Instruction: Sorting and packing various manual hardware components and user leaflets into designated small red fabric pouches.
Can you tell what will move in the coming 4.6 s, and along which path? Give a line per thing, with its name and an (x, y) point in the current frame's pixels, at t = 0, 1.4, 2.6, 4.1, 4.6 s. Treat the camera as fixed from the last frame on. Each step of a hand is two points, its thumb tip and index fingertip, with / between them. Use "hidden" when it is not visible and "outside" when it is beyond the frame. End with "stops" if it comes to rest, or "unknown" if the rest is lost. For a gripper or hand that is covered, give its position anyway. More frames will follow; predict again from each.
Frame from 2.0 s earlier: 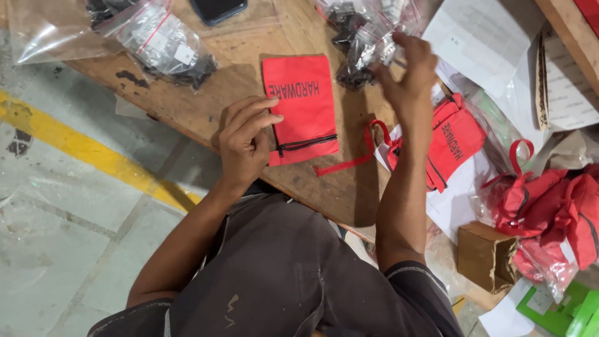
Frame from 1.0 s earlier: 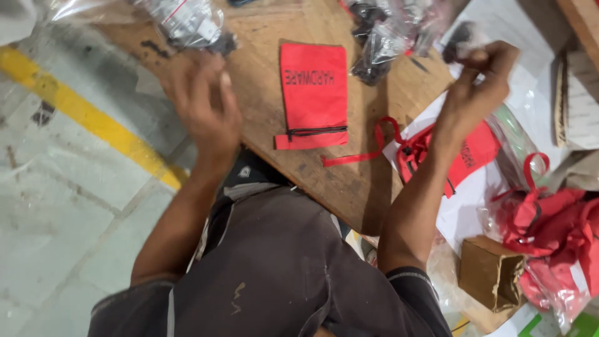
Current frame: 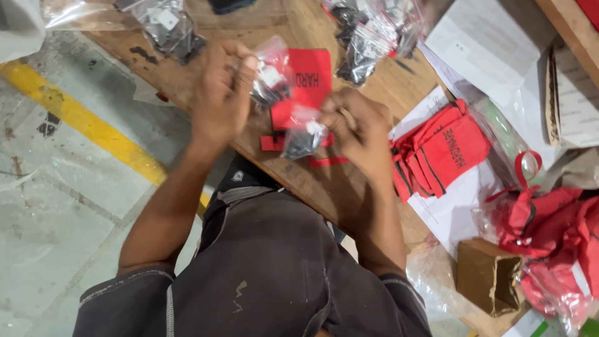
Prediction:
red HARDWARE zip pouch: (305, 89) (298, 90) (288, 93) (292, 77) (284, 75)
small clear bag of black hardware: (303, 134) (349, 150) (316, 124) hidden hidden
small labelled bag of dark hardware: (269, 75) (352, 134) (315, 119) hidden hidden
left hand: (249, 56)/(244, 55) (298, 130)/(299, 118) (295, 138)/(308, 120) (290, 133)/(292, 104) (284, 135)/(293, 105)
right hand: (326, 107)/(330, 104) (364, 135)/(350, 130) (317, 131)/(311, 107) (300, 114)/(303, 115) (320, 108)/(316, 108)

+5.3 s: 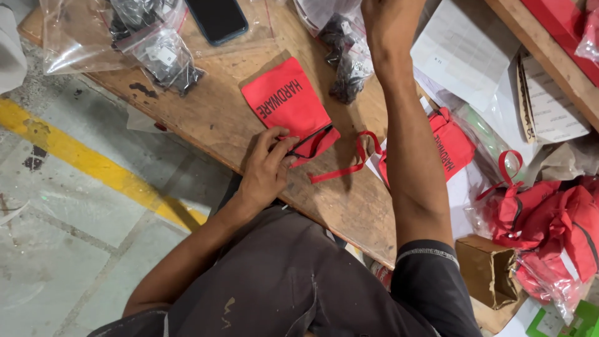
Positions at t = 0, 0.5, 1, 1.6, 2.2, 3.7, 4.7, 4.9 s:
red HARDWARE zip pouch: (288, 108) (288, 110) (260, 91) (260, 91) (260, 91) (260, 91) (286, 94) (293, 93)
white leaflet in clear plastic sleeve: hidden hidden (280, 68) (313, 105) (311, 134) (333, 190) (302, 134) (293, 141)
left hand: (290, 160)/(295, 139) (288, 160)/(292, 140) (310, 117)/(268, 78) (272, 108)/(298, 103) (290, 117)/(320, 118) (322, 185)/(312, 170) (280, 116)/(280, 113) (285, 112)/(284, 109)
right hand: outside outside (325, 69)/(321, 66) (365, 102)/(365, 106) (355, 151)/(332, 143) (334, 204)/(341, 174) (305, 163)/(309, 131) (303, 171)/(295, 139)

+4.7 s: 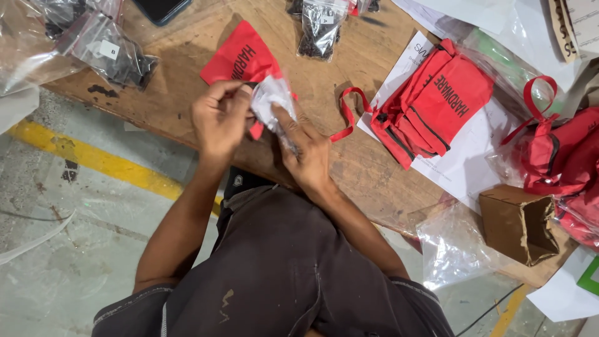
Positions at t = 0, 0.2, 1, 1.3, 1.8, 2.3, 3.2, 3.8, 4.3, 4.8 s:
red HARDWARE zip pouch: (245, 67) (248, 65) (243, 67) (237, 62) (239, 57) (230, 67) (237, 80) (246, 93) (244, 86) (241, 83)
white leaflet in clear plastic sleeve: (275, 108) (266, 118) (301, 103) (282, 111) (283, 107) (281, 102) (293, 106) hidden hidden hidden
left hand: (249, 93)/(248, 88) (249, 87)/(248, 84) (261, 99)/(266, 88) (265, 97)/(266, 79) (259, 104)/(259, 86) (262, 117)/(263, 91) (277, 116)/(283, 97) (266, 99)/(270, 73) (261, 125)/(231, 83) (253, 135)/(236, 107)
right hand: (287, 139)/(280, 104) (286, 148)/(265, 115) (298, 103)/(300, 87) (279, 119)/(276, 96) (277, 101)/(275, 96) (287, 107)/(288, 82) (281, 109)/(271, 109) (272, 135)/(271, 115) (282, 133)/(282, 121) (261, 142)/(261, 122)

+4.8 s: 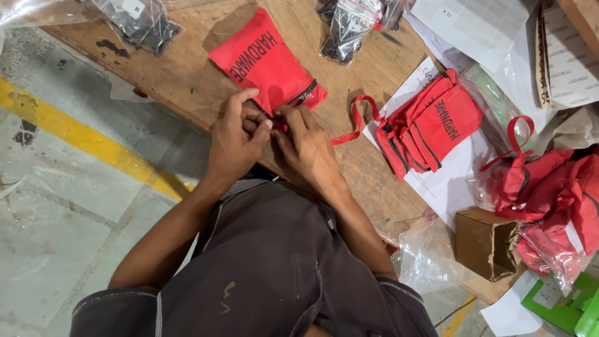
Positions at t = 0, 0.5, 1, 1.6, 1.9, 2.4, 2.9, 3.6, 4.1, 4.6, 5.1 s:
red HARDWARE zip pouch: (267, 69) (268, 73) (268, 71) (267, 69) (262, 77) (289, 127) (541, 214) (575, 193) stops
red HARDWARE zip pouch: (444, 122) (444, 122) (444, 122) (444, 122) (444, 122) (444, 122) (444, 122) (444, 122) (454, 117) (298, 75) (293, 73)
left hand: (268, 125)/(256, 93) (276, 128)/(254, 95) (275, 133)/(260, 105) (268, 134)/(264, 107) (249, 142)/(237, 113) (277, 170)/(279, 130) (299, 178)/(308, 151) (293, 146)/(294, 130) (285, 143)/(286, 130) (277, 124)/(258, 93) (323, 126)/(327, 107)
right hand: (278, 132)/(280, 112) (313, 77)/(315, 57) (282, 131)/(275, 112) (277, 136)/(277, 116) (305, 106)/(314, 89) (327, 150)/(325, 117) (569, 241)/(577, 236) (449, 161)/(467, 131) (455, 138)/(456, 128) (311, 148)/(306, 110) (330, 125)/(335, 109)

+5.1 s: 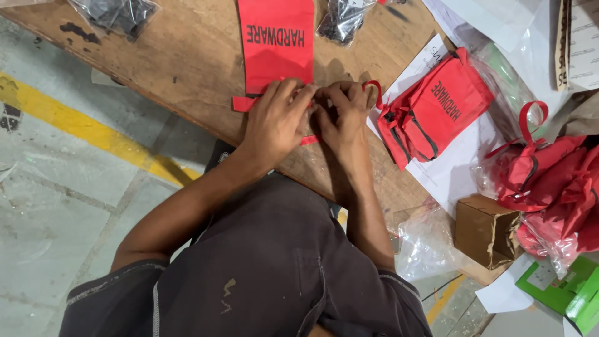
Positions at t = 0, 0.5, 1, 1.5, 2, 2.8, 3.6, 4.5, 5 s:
red HARDWARE zip pouch: (277, 49) (279, 53) (274, 49) (271, 54) (293, 48) (260, 39) (264, 45) stops
small clear bag of black hardware: (343, 21) (343, 21) (343, 21) (343, 21) (343, 21) (343, 21) (343, 21) (372, 33) (373, 39)
small labelled bag of dark hardware: (117, 14) (117, 14) (117, 14) (117, 14) (117, 14) (117, 14) (117, 14) (117, 14) (91, 7)
left hand: (309, 109)/(313, 88) (303, 103)/(303, 90) (299, 99)/(299, 93) (294, 100)/(293, 89) (257, 91)/(260, 85) (204, 149)/(199, 119) (156, 65)/(120, 43) outside (75, 6)/(74, 21)
right hand: (318, 107)/(323, 89) (317, 100)/(316, 87) (311, 101)/(320, 80) (308, 104)/(319, 84) (341, 86)/(358, 78) (291, 94)/(271, 81) outside (392, 42)/(388, 15) (360, 44)/(387, 11)

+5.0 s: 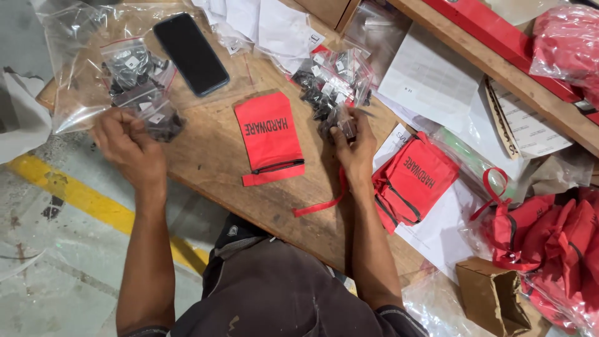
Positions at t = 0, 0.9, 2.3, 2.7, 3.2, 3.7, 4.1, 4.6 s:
small clear bag of black hardware: (341, 124) (332, 122) (317, 134) (304, 135) (298, 141) (283, 157) (281, 153) (297, 164)
small labelled bag of dark hardware: (152, 114) (160, 130) (246, 144) (249, 151) (271, 156) (272, 154) (276, 151) (297, 158)
left hand: (137, 115)/(134, 124) (175, 121)/(169, 116) (225, 132)/(249, 125) (248, 141)/(258, 135) (262, 141)/(275, 140) (264, 138)/(281, 144) (280, 155)/(279, 137) (287, 155)/(293, 148)
right hand: (333, 129)/(349, 108) (341, 122)/(335, 118) (335, 123)/(317, 131) (324, 125)/(305, 120) (317, 129)/(297, 127) (300, 144)/(273, 146) (287, 147)/(277, 140) (293, 158)/(278, 152)

